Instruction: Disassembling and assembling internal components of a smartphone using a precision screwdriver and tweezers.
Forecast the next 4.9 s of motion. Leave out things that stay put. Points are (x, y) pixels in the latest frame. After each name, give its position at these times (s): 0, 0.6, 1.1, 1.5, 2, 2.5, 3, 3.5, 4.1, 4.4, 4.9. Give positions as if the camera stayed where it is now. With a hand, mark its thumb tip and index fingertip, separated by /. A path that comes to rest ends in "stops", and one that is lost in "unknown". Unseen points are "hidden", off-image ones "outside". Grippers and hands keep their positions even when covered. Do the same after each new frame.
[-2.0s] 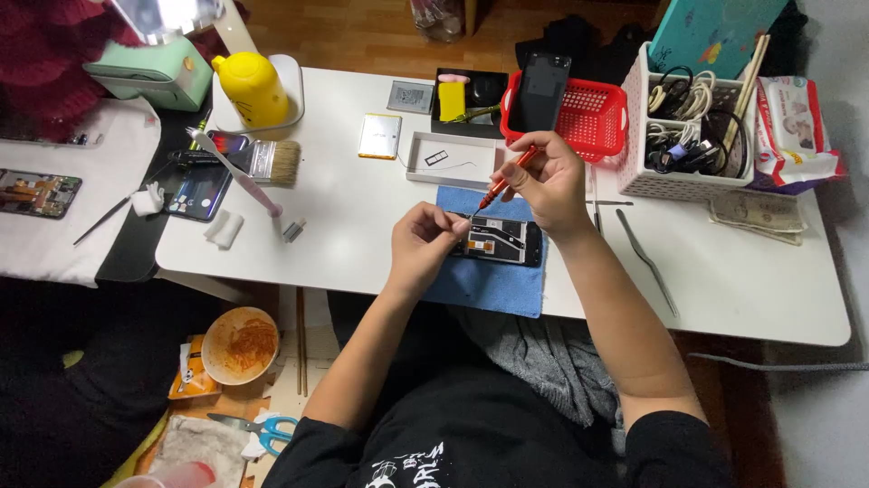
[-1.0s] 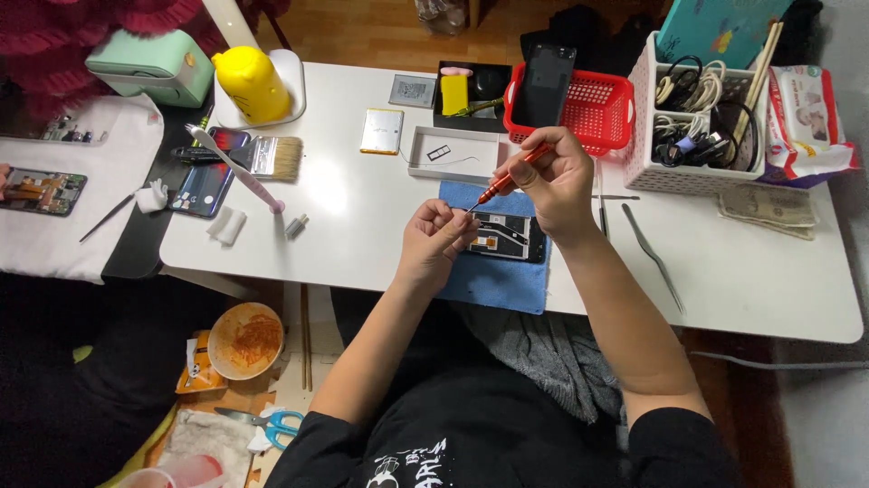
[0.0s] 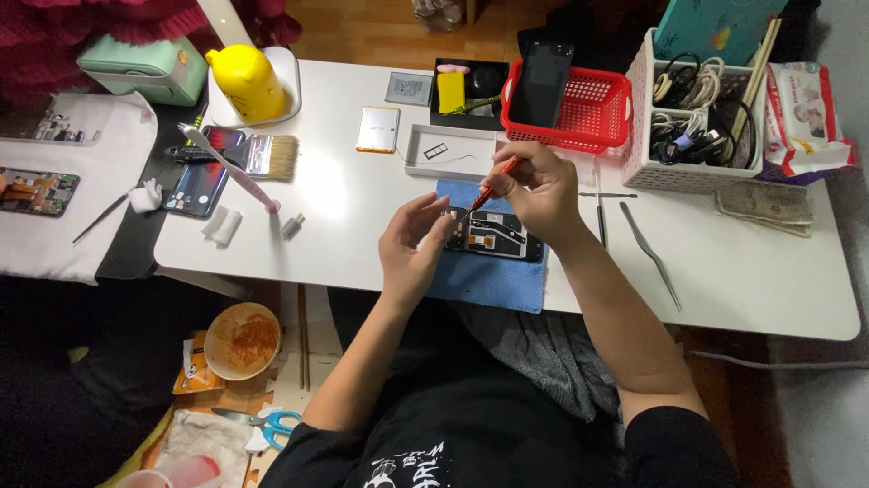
red precision screwdriver: (493, 186) (481, 191) (478, 194) (470, 199) (467, 199) (466, 200) (465, 200) (468, 200) (479, 195) stops
yellow plastic bottle: (248, 84) (248, 84) (248, 84) (248, 84) (248, 84) (248, 84) (248, 84) (248, 84) (248, 84) (244, 81) (316, 75)
left hand: (455, 221)/(438, 194) (453, 263)/(456, 246) (448, 264)/(454, 246) (448, 263)/(451, 244) (449, 261)/(451, 245) (449, 262)/(449, 245) (448, 260)/(448, 245) (448, 262)/(448, 244) (444, 248)/(433, 222) (296, 91)/(230, 53) (340, 97)/(310, 57)
right hand: (485, 176)/(496, 160) (469, 185)/(470, 172) (464, 191)/(463, 178) (463, 195)/(452, 166) (458, 196)/(447, 169) (453, 199)/(448, 176) (450, 202)/(450, 182) (449, 203)/(443, 181) (454, 194)/(455, 166) (461, 190)/(463, 164) (461, 192)/(460, 162)

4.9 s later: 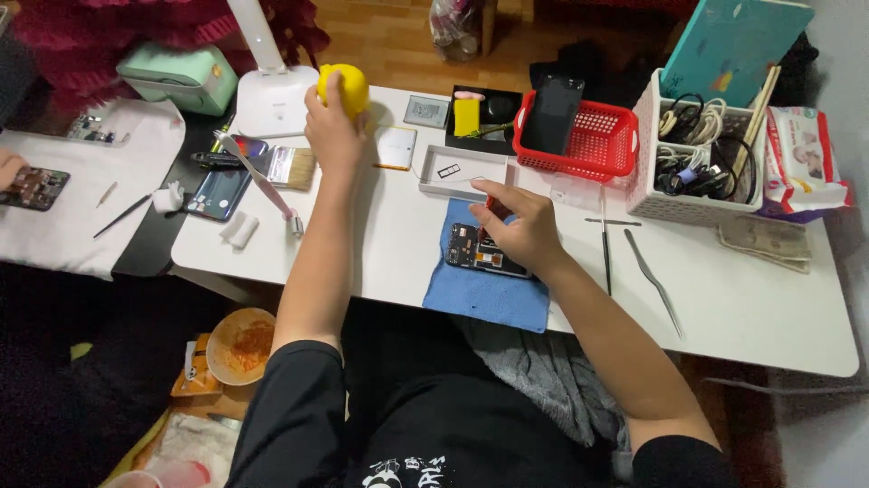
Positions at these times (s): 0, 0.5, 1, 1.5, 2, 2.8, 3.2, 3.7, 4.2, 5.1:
red precision screwdriver: (493, 210) (494, 211) (495, 209) (494, 210) (493, 208) (494, 208) (494, 206) (494, 206) (493, 206) (581, 169)
yellow plastic bottle: (342, 94) (344, 96) (344, 95) (338, 81) (173, 259) (164, 256) (181, 241) stops
left hand: (362, 115)/(337, 76) (364, 115)/(284, 83) (374, 114)/(308, 56) (367, 96)/(315, 60) (214, 257)/(124, 274) (198, 243)/(118, 261) (223, 234)/(125, 249) (224, 237)/(126, 257) (305, 250)/(248, 251) (459, 272)/(455, 242)
right hand: (474, 210)/(475, 182) (475, 209)/(477, 182) (475, 208)/(476, 181) (475, 207)/(476, 182) (475, 206)/(475, 180) (476, 206)/(476, 182) (475, 206)/(478, 174) (475, 206)/(480, 175) (476, 208)/(474, 177) (568, 159)/(570, 146)

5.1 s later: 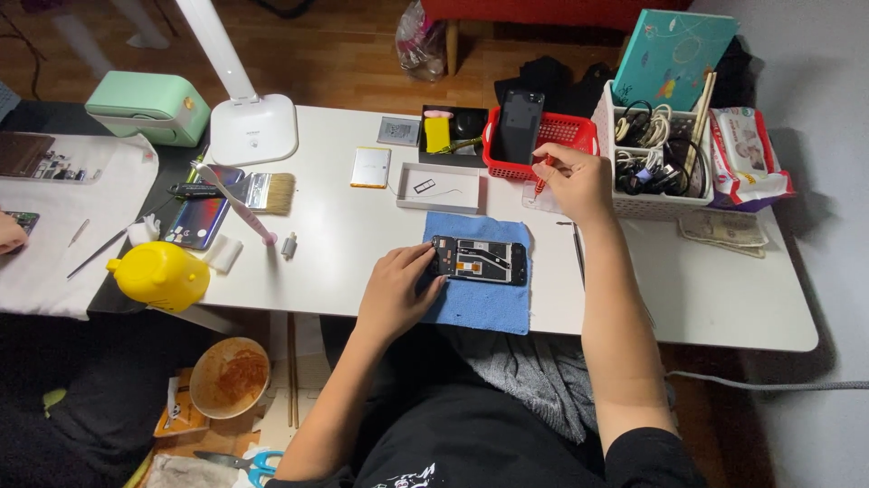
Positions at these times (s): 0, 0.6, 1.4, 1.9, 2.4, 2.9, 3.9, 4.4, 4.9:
red precision screwdriver: (547, 174) (548, 169) (555, 167) (550, 172) (502, 198) (503, 199) (497, 196) (489, 202) (482, 203)
left hand: (441, 280)/(436, 251) (440, 279)/(435, 251) (441, 280)/(435, 251) (440, 273)/(433, 247) (480, 253)/(473, 236) (479, 242)/(456, 241) (450, 229)/(446, 226) (441, 224)/(431, 219) (435, 219)/(423, 214)
right hand: (535, 165)/(535, 153) (540, 161)/(540, 149) (546, 159)/(547, 144) (552, 151)/(558, 135) (496, 179)/(498, 165) (505, 174)/(505, 160) (507, 178)/(515, 168) (489, 200)/(503, 187) (486, 200)/(498, 191)

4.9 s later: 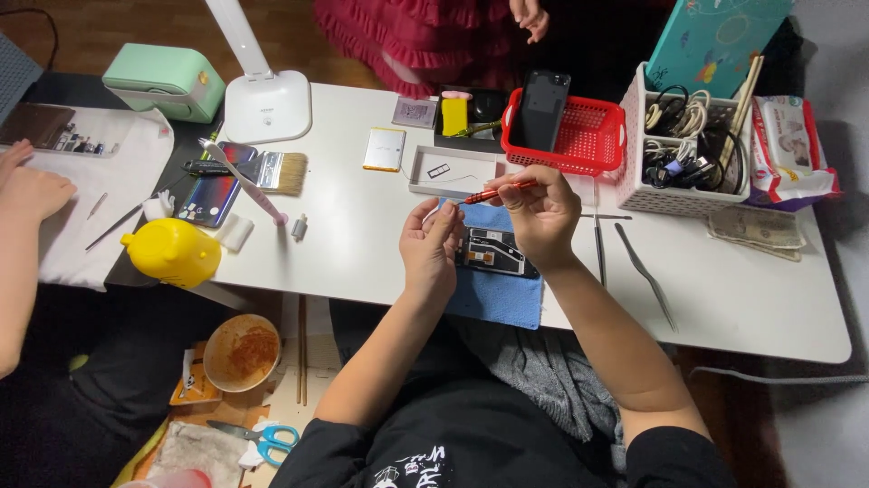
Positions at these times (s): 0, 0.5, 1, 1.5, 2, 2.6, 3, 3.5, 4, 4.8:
red precision screwdriver: (497, 191) (509, 185) (492, 200) (476, 206) (465, 211) (458, 210) (451, 211) (443, 206) (448, 207) (452, 208)
left hand: (448, 205)/(436, 199) (472, 233)/(446, 208) (456, 284)/(454, 276) (457, 284)/(453, 268) stops
right hand: (501, 188)/(514, 179) (516, 175)/(529, 161) (486, 185)/(488, 170) (475, 193)/(476, 175) (463, 201)/(458, 183) (454, 207)/(444, 180) (443, 208)/(437, 185) (437, 210)/(427, 187) (437, 210)/(424, 184) (438, 213)/(437, 186)

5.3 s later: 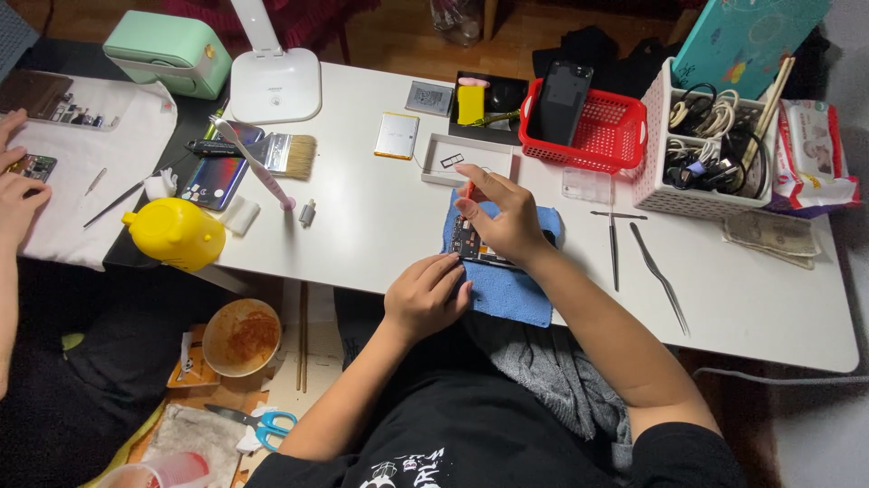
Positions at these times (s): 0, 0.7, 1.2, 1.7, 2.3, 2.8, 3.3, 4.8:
red precision screwdriver: (468, 198) (476, 196) (500, 181) (512, 173) (593, 151) (583, 155) (582, 156) (588, 235)
right hand: (455, 199)/(456, 169) (462, 203)/(466, 167) (489, 179)/(508, 137) (503, 167)/(525, 125) (583, 145)/(594, 117) (573, 152)/(578, 131) (572, 153)/(576, 132) (593, 224)/(615, 215)

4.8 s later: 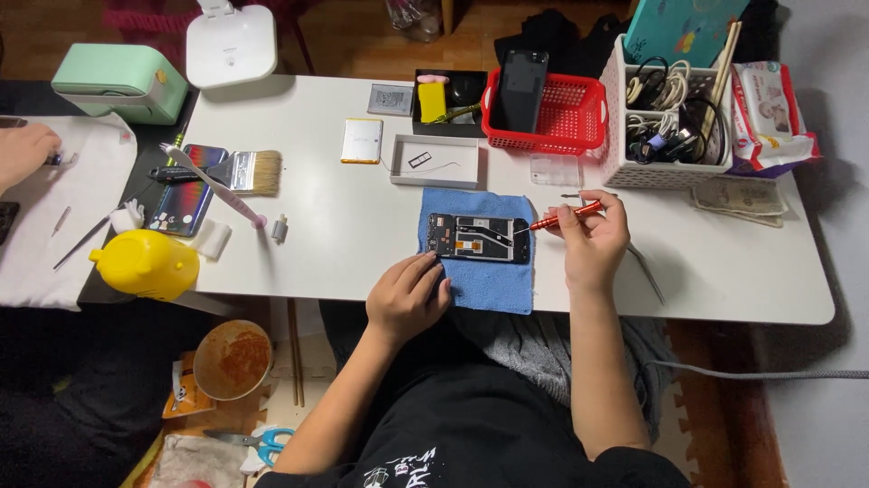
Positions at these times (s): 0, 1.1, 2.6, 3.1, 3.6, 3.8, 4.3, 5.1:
red precision screwdriver: (562, 217) (561, 221) (571, 221) (573, 220) (566, 220) (563, 220) (560, 220) (530, 214)
left hand: (448, 280)/(442, 268) (502, 290)/(489, 248) (534, 289)/(517, 235) (530, 283)/(511, 230) (532, 305)/(524, 265) stops
right hand: (566, 206)/(586, 195) (566, 209)/(586, 196) (577, 208)/(597, 197) (582, 208)/(602, 196) (570, 209)/(587, 196) (567, 210)/(582, 196) (565, 209)/(579, 196) (513, 202)/(514, 180)

